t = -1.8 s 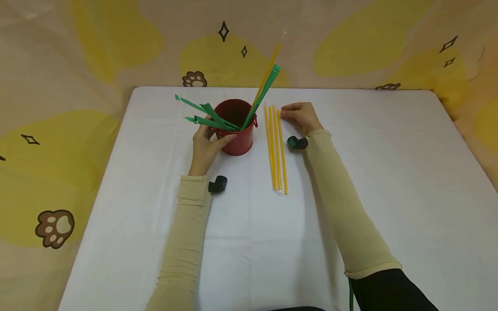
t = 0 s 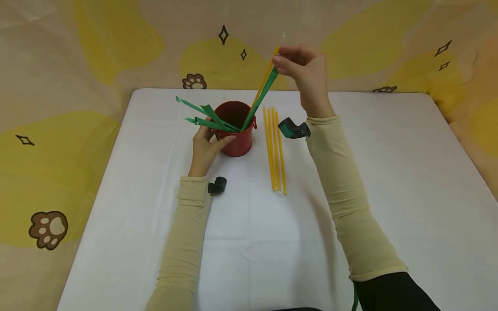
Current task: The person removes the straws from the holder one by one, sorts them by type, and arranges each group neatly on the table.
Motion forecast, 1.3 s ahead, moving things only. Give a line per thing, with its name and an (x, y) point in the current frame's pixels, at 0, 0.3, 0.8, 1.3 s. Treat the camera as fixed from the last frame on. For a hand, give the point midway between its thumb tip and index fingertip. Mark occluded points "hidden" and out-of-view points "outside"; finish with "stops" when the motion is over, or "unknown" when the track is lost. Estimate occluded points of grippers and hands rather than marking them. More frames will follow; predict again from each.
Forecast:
right hand: (272, 55) (268, 59) (272, 56) (286, 46)

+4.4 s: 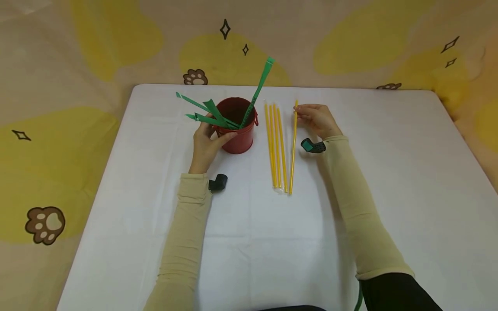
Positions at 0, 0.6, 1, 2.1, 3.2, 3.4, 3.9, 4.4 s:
green wrapped straw: (257, 92) (257, 92) (257, 92) (257, 92) (258, 94) (264, 95) (278, 91) (309, 83)
right hand: (293, 108) (284, 112) (283, 113) (276, 99) (254, 96) (260, 96) (280, 89) (318, 75)

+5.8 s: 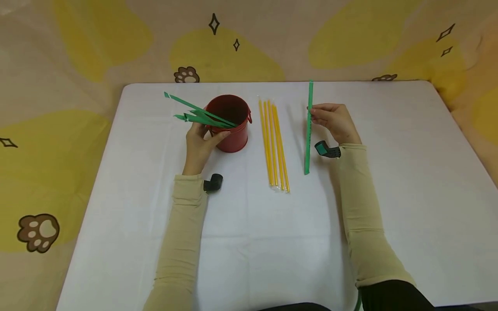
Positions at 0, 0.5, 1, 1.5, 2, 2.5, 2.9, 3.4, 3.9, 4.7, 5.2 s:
green wrapped straw: (309, 128) (304, 139) (302, 141) stops
right hand: (307, 110) (298, 122) (296, 124) (296, 124) (298, 125) (298, 124) (298, 123) (288, 113) (251, 119) (216, 124) (212, 129)

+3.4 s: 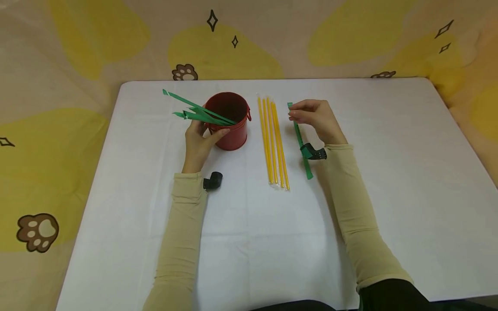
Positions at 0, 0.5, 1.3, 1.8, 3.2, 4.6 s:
green wrapped straw: (207, 116) (207, 116) (207, 116) (204, 118) (214, 108) (268, 76)
right hand: (287, 111) (251, 116) (215, 121) (211, 127) (216, 118) (256, 89)

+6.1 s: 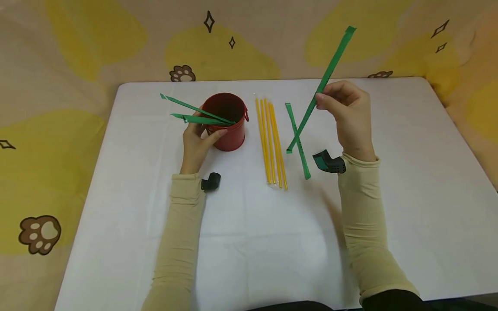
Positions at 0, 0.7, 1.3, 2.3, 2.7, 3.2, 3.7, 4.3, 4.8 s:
green wrapped straw: hidden (319, 121) (315, 128) (307, 138) (306, 139) stops

